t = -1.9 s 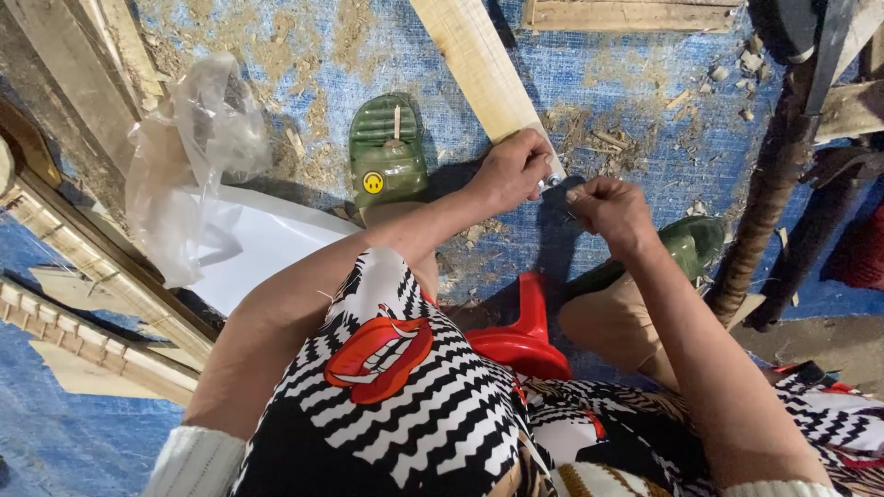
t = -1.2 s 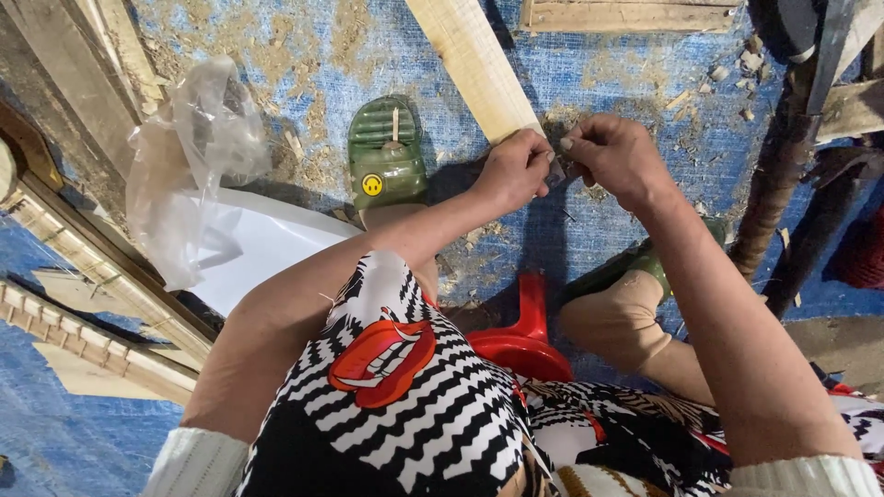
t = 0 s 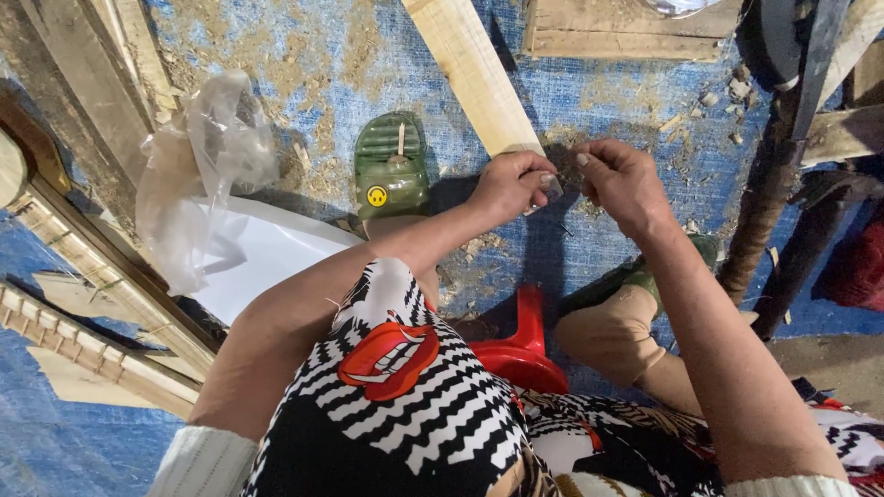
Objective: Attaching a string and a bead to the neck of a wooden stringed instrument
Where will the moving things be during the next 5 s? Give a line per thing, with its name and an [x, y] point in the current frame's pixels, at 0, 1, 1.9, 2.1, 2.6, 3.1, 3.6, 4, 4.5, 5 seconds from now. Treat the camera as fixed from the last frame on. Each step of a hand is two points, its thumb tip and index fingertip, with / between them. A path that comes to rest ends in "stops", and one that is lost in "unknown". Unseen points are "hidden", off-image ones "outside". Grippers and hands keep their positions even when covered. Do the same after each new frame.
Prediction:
thin clear string: [570, 166] [549, 181] [567, 176] hidden hidden hidden [564, 166] stops
right hand: [585, 158]/[577, 157] [552, 185]/[553, 177] [556, 173]/[555, 174] [558, 177]/[551, 177] [554, 177]/[547, 173] [554, 181]/[550, 183] [560, 176]/[563, 170] [562, 168]/[556, 167] [557, 176]/[555, 174] [575, 175]/[574, 171]

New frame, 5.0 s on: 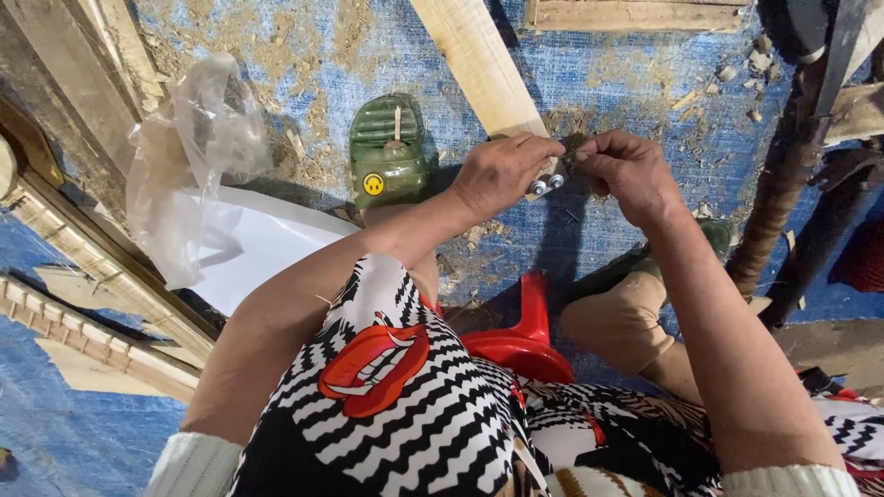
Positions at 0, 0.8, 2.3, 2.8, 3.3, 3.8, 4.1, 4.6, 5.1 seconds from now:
thin clear string: [572, 153] [559, 151] [559, 158] [552, 168] [559, 162] [555, 159] [554, 162] [558, 159] hidden
left hand: [548, 153]/[561, 145] [547, 157]/[547, 152] [549, 161]/[550, 157] [541, 172]/[549, 165] [542, 168]/[556, 157] [545, 163]/[554, 137] [545, 159]/[556, 131] [549, 162]/[566, 138] [560, 165]/[571, 151]
right hand: [582, 157]/[581, 153] [566, 153]/[566, 150] [563, 171]/[554, 168] [556, 176]/[552, 174] [561, 167]/[554, 163] [565, 170]/[557, 171] [559, 172]/[554, 168] [564, 170]/[558, 168] [554, 160]/[561, 179]

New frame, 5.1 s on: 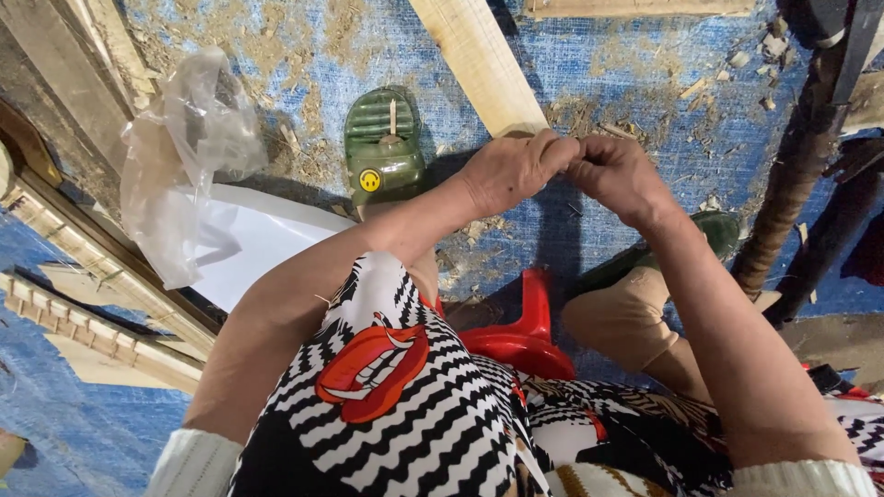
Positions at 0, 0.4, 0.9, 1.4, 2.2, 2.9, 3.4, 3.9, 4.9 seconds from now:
thin clear string: hidden hidden hidden hidden [573, 156] [582, 155] [581, 157] [579, 160] [569, 137]
left hand: [562, 159]/[573, 144] [562, 154]/[573, 152] [561, 153]/[576, 154] [559, 149]/[574, 151] [534, 162]/[551, 156] [524, 171]/[522, 170] [534, 163]/[534, 170] [558, 146]/[562, 145] [548, 142]/[558, 139]
right hand: [555, 155]/[562, 174] [566, 145]/[565, 166] [565, 146]/[569, 155] [571, 145]/[572, 151] [587, 151]/[582, 159] [603, 168]/[596, 166] [597, 171]/[599, 169] [596, 181]/[595, 180] [583, 136]/[573, 143]

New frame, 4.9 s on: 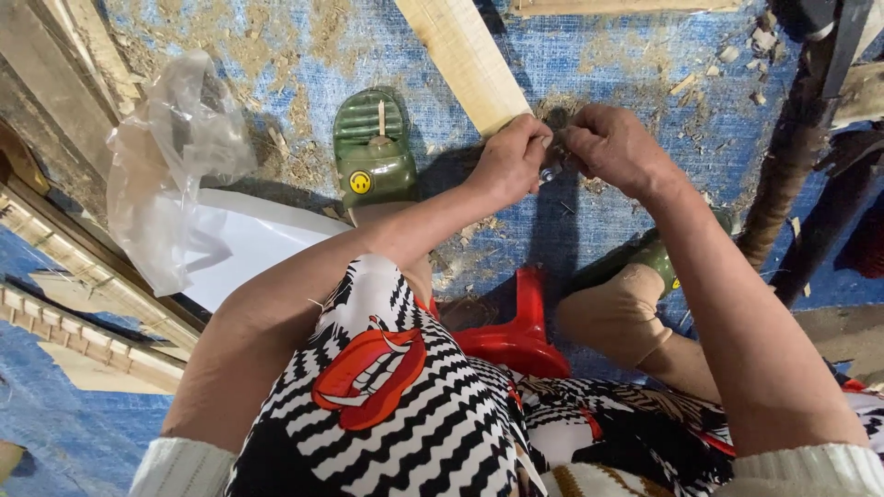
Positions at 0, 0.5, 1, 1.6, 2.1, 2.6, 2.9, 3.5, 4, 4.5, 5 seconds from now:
thin clear string: [558, 135] [558, 135] [558, 139] [547, 136] [547, 133] [561, 145] stops
left hand: [537, 140]/[547, 138] [552, 143]/[552, 133] [547, 140]/[551, 135] [542, 148]/[551, 141] [553, 148]/[554, 157] [541, 145]/[552, 141] stops
right hand: [571, 135]/[562, 142] [565, 137]/[561, 150] [561, 131]/[560, 148] [557, 134]/[551, 138] [557, 132]/[556, 139] [574, 139]/[566, 136] [558, 150]/[552, 147] [546, 150]/[538, 142] [557, 145]/[552, 148] [556, 163]/[556, 155] [552, 171]/[555, 159]

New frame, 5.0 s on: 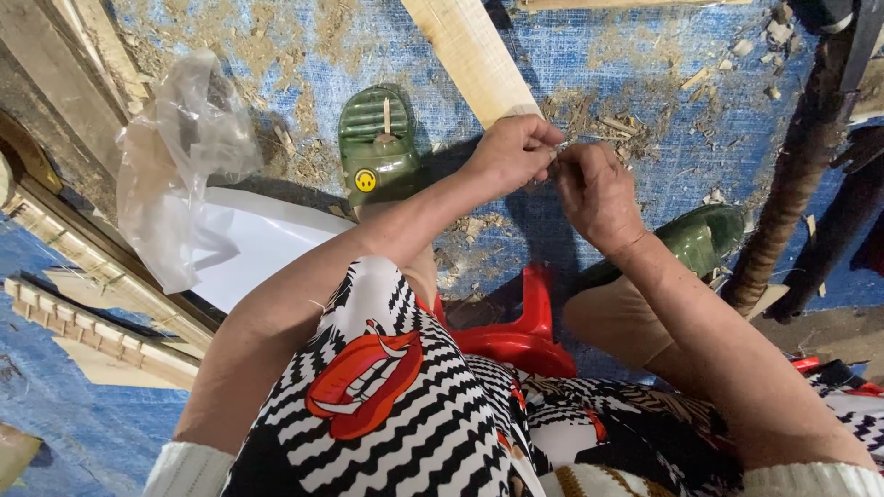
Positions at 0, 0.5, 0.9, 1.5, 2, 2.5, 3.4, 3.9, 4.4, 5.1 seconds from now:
left hand: [550, 153]/[557, 139] [549, 157]/[560, 151] [549, 156]/[559, 149] [553, 150]/[548, 157] [550, 153]/[550, 154] [553, 157]/[548, 162] [553, 153]/[547, 151] stops
right hand: [560, 169]/[564, 157] [568, 158]/[569, 153] [570, 140]/[567, 147] [567, 153]/[567, 145] [566, 168]/[563, 153] [562, 168]/[558, 162] [564, 150]/[556, 142] [556, 150]/[549, 141] [556, 152]/[550, 145] [569, 153]/[568, 149]

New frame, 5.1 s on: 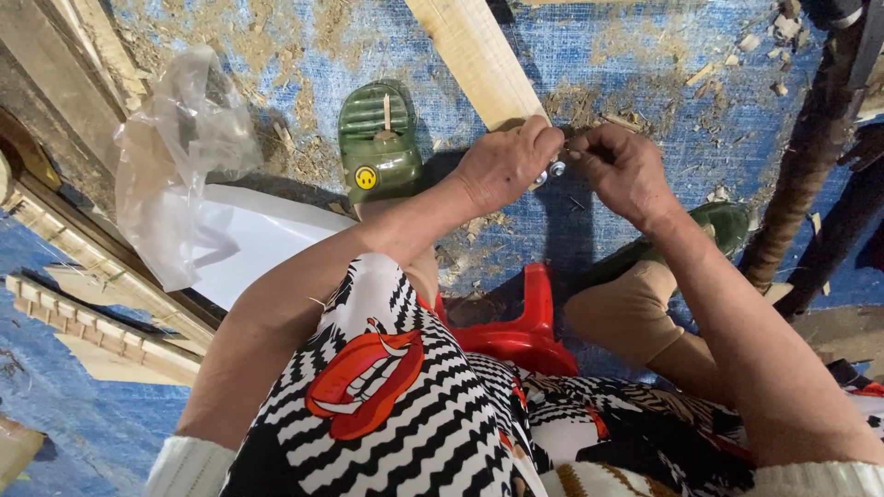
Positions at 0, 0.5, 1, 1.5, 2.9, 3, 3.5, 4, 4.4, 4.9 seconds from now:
left hand: [556, 147]/[549, 145] [557, 148]/[548, 144] [553, 156]/[544, 149] [558, 148]/[548, 144] [558, 152]/[559, 147] [558, 154]/[561, 147] [551, 143]/[562, 141] [549, 135]/[557, 136] stops
right hand: [572, 151]/[571, 146] [563, 157]/[562, 146] [573, 151]/[568, 151] [577, 143]/[576, 133] [566, 145]/[568, 145] [566, 146]/[568, 143] [579, 154]/[577, 149] [582, 154]/[576, 150] [594, 145]/[588, 144] [571, 139]/[566, 136]

